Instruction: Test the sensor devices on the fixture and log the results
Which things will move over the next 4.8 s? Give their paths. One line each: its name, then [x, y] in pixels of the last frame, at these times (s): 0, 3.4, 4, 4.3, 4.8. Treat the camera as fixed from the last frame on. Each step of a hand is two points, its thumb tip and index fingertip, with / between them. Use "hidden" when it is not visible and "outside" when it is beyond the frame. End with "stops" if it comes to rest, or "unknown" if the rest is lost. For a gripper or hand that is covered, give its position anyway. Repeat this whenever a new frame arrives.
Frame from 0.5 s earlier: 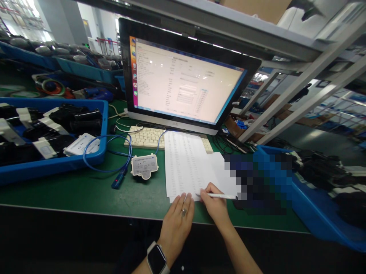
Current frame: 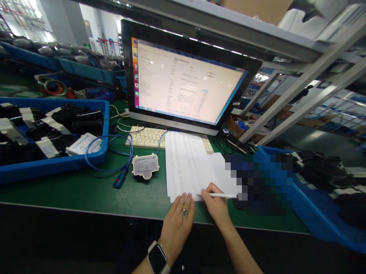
right hand: [203, 189]/[207, 199] [212, 197]/[209, 184] [208, 187]/[210, 193] [208, 190]/[212, 198] [207, 190]/[212, 199]

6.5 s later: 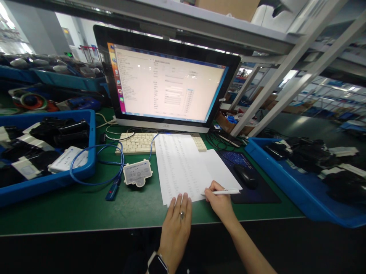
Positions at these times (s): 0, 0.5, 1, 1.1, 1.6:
white pen: [222, 193] [222, 192] [230, 208] [226, 210] [234, 220]
printed log sheets: [180, 167] [180, 167] [180, 167] [182, 168] [188, 174]
right hand: [207, 189]/[212, 198] [207, 189]/[212, 198] [216, 189]/[211, 184] [214, 197]/[209, 191] [222, 201]/[218, 192]

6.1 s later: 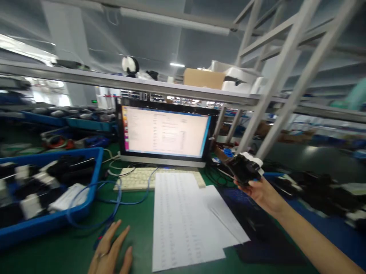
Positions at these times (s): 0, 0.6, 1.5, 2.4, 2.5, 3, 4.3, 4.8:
printed log sheets: [182, 217] [182, 217] [182, 217] [181, 233] [181, 232] [187, 242] [188, 237] [188, 237]
black sensor device with white lid: [246, 169] [136, 221] stops
left hand: [122, 250]/[124, 229] [121, 248]/[117, 225] [134, 233]/[136, 224] stops
right hand: [244, 183]/[240, 172] [153, 218]/[141, 202] [207, 251]/[203, 234] [204, 253]/[198, 233] [206, 255]/[200, 236] [187, 245]/[187, 217] unknown

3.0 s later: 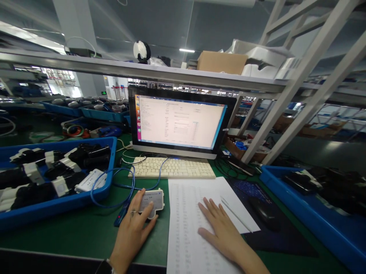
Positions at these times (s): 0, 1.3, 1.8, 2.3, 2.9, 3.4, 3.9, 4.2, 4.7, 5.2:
blue cable with probe connector: [121, 215] [121, 215] [121, 215] [121, 215] [121, 215] [121, 215] [121, 215] [121, 215] [129, 198] [144, 188]
left hand: [152, 214]/[153, 205] [151, 215]/[152, 206] [151, 215]/[152, 206] [151, 215]/[152, 207] [151, 215]/[153, 207] [152, 215]/[152, 207] [148, 215]/[144, 198] [117, 207]/[116, 212] [127, 206]/[129, 201] [144, 193]/[144, 187]

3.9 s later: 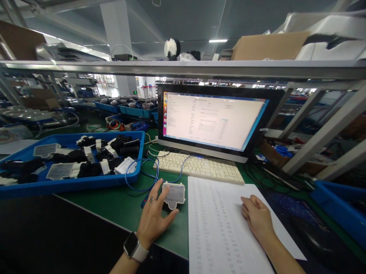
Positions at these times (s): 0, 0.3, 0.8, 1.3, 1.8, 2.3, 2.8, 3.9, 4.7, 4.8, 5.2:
blue cable with probe connector: [146, 200] [146, 200] [155, 187] [169, 180] [169, 182] [167, 186] stops
black computer mouse: [309, 236] [309, 236] [309, 236] [309, 236] [309, 236] [324, 233] [310, 234] [308, 236] stops
left hand: [171, 206]/[167, 189] [145, 192]/[144, 196] [153, 192]/[154, 189] [168, 185]/[168, 179] [167, 188]/[167, 181] [167, 195]/[166, 185] [165, 195]/[168, 186] stops
right hand: [240, 197]/[257, 209] [239, 197]/[256, 209] [239, 197]/[256, 209] [239, 196]/[256, 209] [248, 199]/[265, 215] [310, 224]/[306, 214] [302, 235]/[296, 218] stops

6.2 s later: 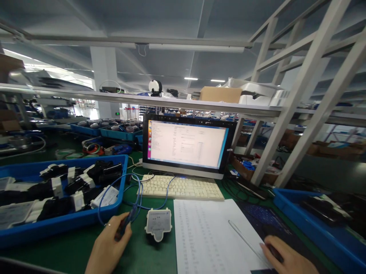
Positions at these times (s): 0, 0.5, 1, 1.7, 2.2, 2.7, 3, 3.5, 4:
white pen: [246, 240] [240, 233] [241, 246] [235, 250] [235, 248] [249, 222] [259, 224] [241, 206] [253, 220]
printed log sheets: [206, 236] [206, 236] [209, 243] [208, 243] [207, 239] [209, 225] stops
blue cable with probe connector: [127, 221] [129, 237] stops
left hand: [131, 226]/[130, 217] [172, 258]/[174, 236] outside outside [194, 271]/[200, 257] [187, 253]/[192, 242] stops

